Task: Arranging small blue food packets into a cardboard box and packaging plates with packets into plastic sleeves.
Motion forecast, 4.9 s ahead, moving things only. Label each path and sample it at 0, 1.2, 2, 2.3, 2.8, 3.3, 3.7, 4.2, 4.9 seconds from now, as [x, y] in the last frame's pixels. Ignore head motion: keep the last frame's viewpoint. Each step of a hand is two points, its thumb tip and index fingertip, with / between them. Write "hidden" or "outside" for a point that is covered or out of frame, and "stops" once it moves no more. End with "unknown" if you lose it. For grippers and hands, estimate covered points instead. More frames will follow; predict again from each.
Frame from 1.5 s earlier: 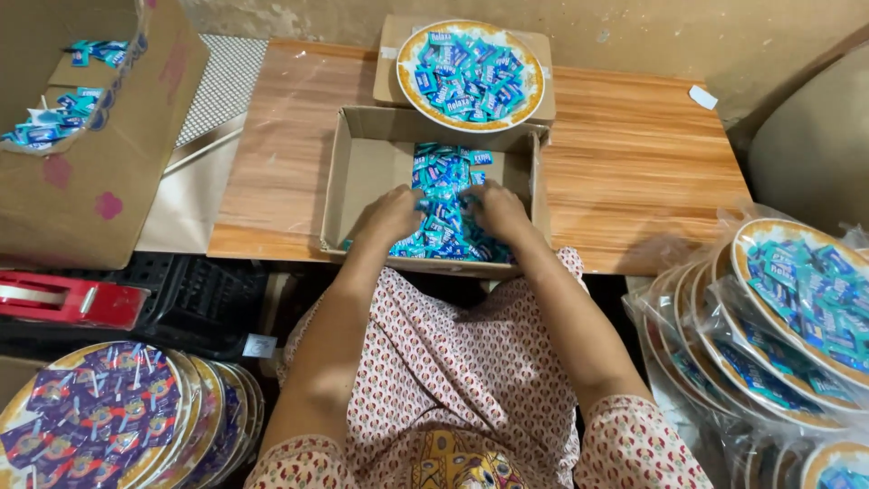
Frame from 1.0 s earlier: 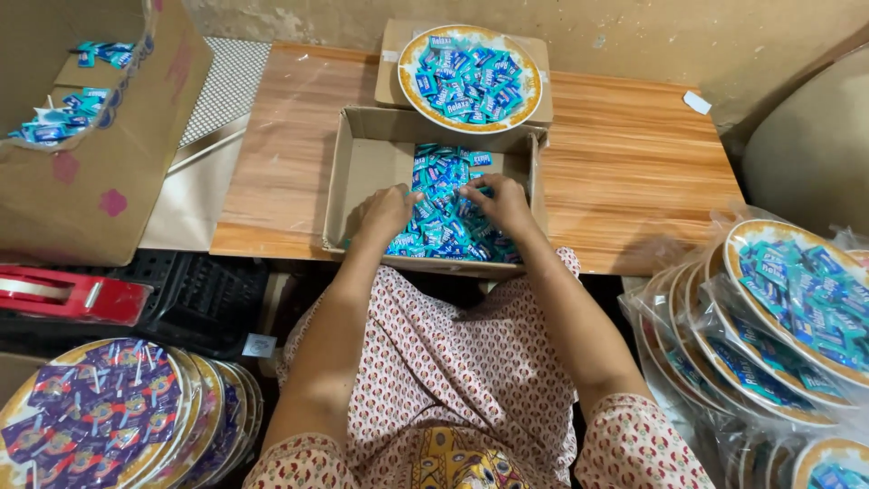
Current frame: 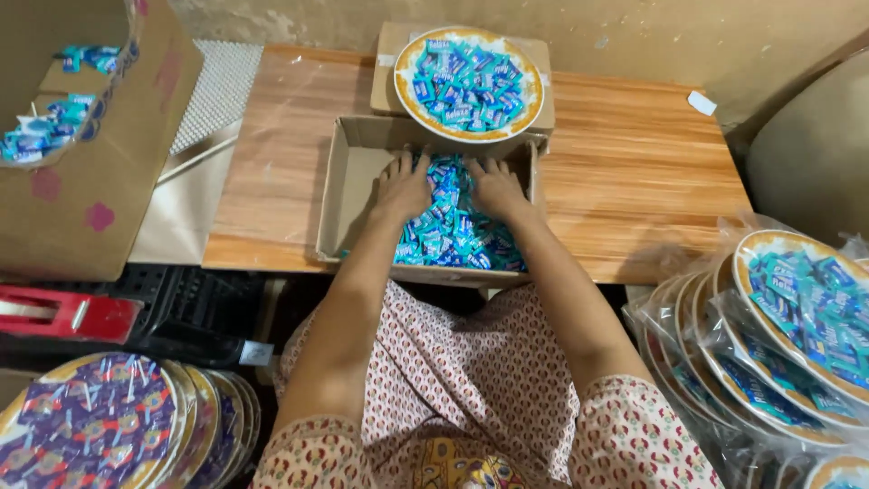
left hand: [428, 182]/[427, 151] [445, 87]/[442, 77] [423, 205]/[429, 196] [417, 195]/[422, 191] [450, 131]/[457, 124] [424, 95]/[444, 72] [417, 209]/[427, 192] [409, 201]/[414, 194] [405, 137]/[423, 118]
right hand: [473, 190]/[469, 160] [498, 106]/[498, 77] [471, 200]/[467, 191] [464, 186]/[463, 183] [482, 126]/[479, 117] [515, 84]/[513, 64] [481, 206]/[475, 186] [484, 195]/[476, 184] [456, 87]/[440, 69]

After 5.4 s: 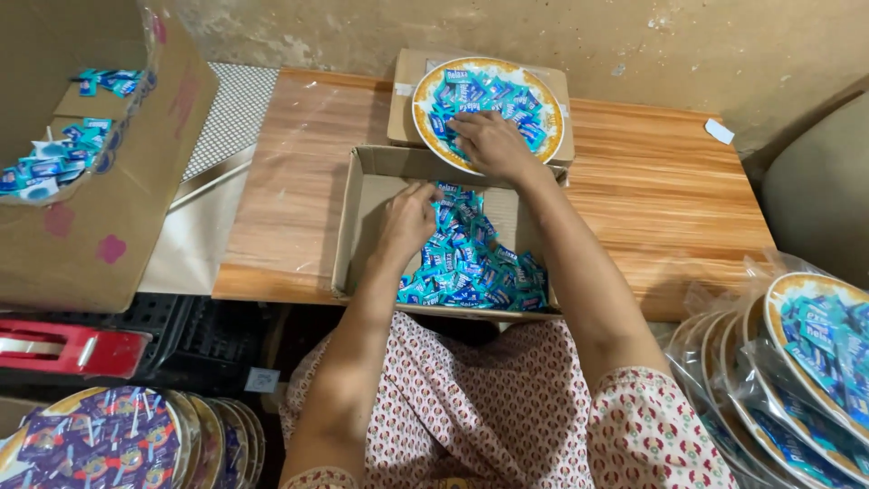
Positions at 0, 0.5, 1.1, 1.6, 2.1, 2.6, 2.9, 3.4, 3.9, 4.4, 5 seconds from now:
left hand: [430, 206]/[442, 200] [426, 208]/[440, 206] [426, 218]/[434, 212] [436, 239]/[446, 214] [417, 229]/[420, 210] [433, 135]/[440, 116] [458, 277]/[461, 245] [434, 246]/[444, 234] [437, 211]/[439, 205] [437, 257]/[435, 231] [443, 254]/[440, 250]
right hand: [458, 137]/[448, 124] [441, 129]/[439, 114] [497, 138]/[476, 125] [471, 247]/[470, 223] [481, 226]/[485, 215] [548, 115]/[547, 108] [499, 220]/[503, 184] [496, 255]/[490, 239] [506, 228]/[498, 207] [502, 235]/[493, 222] [487, 236]/[484, 225]

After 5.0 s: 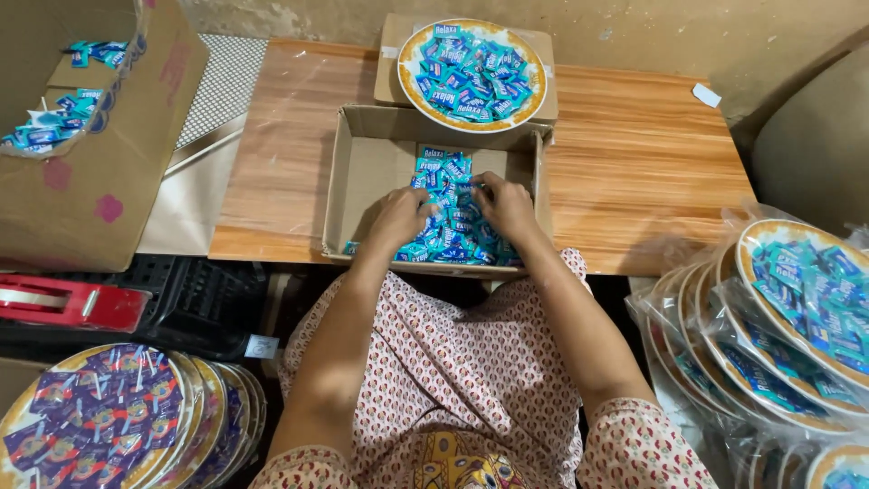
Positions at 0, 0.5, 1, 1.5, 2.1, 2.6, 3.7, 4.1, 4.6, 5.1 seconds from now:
left hand: [433, 209]/[430, 207] [420, 196]/[420, 199] [428, 93]/[420, 103] [434, 227]/[437, 207] [423, 199]/[422, 195] [425, 82]/[427, 75] [425, 175]/[428, 169] [434, 233]/[440, 209] [425, 205]/[417, 187] [439, 111]/[432, 91]
right hand: [476, 193]/[473, 182] [471, 196]/[466, 186] [516, 104]/[509, 99] [464, 207]/[464, 201] [471, 188]/[464, 175] [516, 86]/[494, 72] [482, 130]/[474, 128] [471, 216]/[467, 205] [476, 189]/[470, 182] [510, 108]/[504, 106]

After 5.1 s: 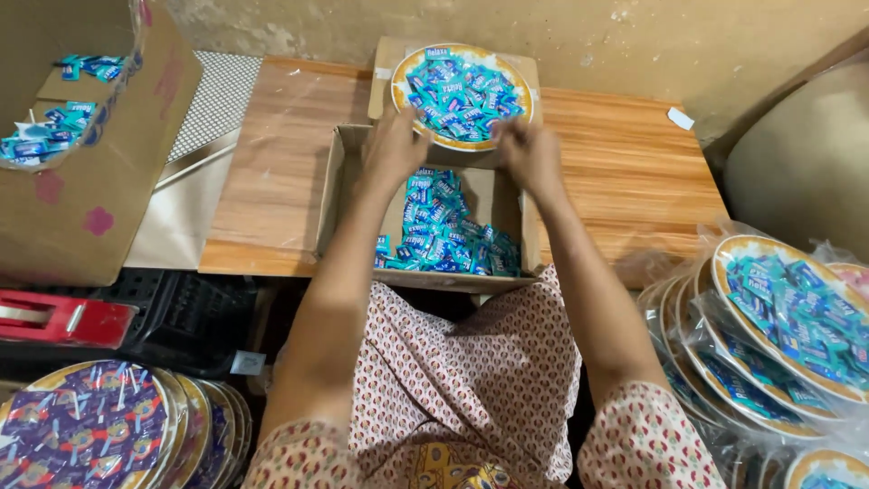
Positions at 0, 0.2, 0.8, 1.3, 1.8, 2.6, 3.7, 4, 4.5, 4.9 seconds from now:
left hand: [430, 134]/[423, 115] [408, 262]/[403, 225] [417, 212]/[419, 203] [403, 223]/[403, 209] [414, 145]/[411, 128] [415, 212]/[415, 208] [417, 247]/[423, 220] [414, 227]/[420, 220] [445, 148]/[450, 127] [422, 234]/[417, 205]
right hand: [497, 132]/[491, 130] [468, 262]/[465, 226] [459, 193]/[457, 182] [473, 229]/[459, 196] [494, 151]/[486, 143] [460, 206]/[469, 211] [459, 240]/[452, 221] [462, 211]/[458, 204] [490, 145]/[481, 129] [467, 235]/[464, 207]

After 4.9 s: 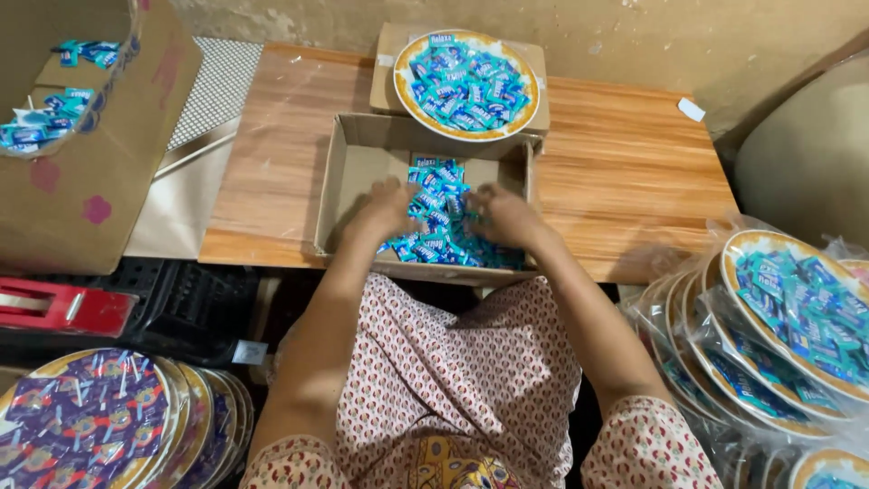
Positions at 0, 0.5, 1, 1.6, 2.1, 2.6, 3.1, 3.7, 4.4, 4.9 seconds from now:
left hand: [421, 226]/[417, 196] [431, 221]/[425, 210] [412, 209]/[418, 202] [425, 223]/[428, 194] [416, 212]/[419, 209] [440, 121]/[446, 104] [424, 233]/[432, 203] [403, 206]/[414, 190] [416, 77]/[434, 60] [426, 72]/[436, 67]
right hand: [468, 227]/[465, 198] [464, 208]/[465, 203] [477, 205]/[474, 198] [462, 225]/[461, 200] [470, 199]/[462, 189] [493, 126]/[492, 112] [458, 226]/[459, 199] [470, 197]/[463, 183] [493, 84]/[486, 69] [458, 97]/[457, 84]

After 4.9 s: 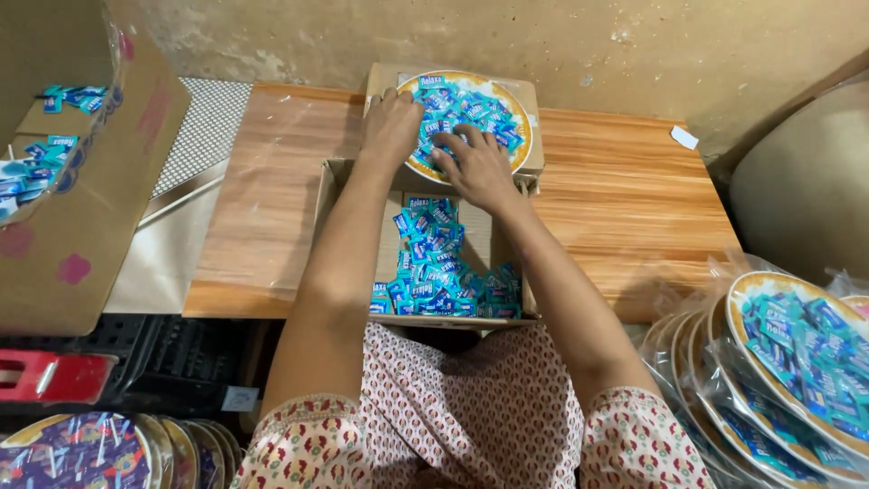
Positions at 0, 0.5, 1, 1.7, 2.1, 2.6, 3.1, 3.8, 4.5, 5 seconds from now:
left hand: [404, 121]/[415, 116] [405, 109]/[409, 115] [408, 104]/[414, 92] [381, 182]/[385, 170] [371, 199]/[376, 190] [366, 113]/[361, 92] [419, 67]/[418, 46] [398, 70]/[400, 61] [405, 72]/[416, 58] [387, 94]/[391, 95]
right hand: [435, 153]/[435, 137] [431, 156]/[429, 135] [431, 140]/[429, 116] [450, 149]/[454, 138] [423, 151]/[440, 130] [528, 112]/[537, 99] [510, 103]/[514, 92] [509, 102]/[516, 91] [515, 106]/[519, 96] [518, 118]/[515, 122]

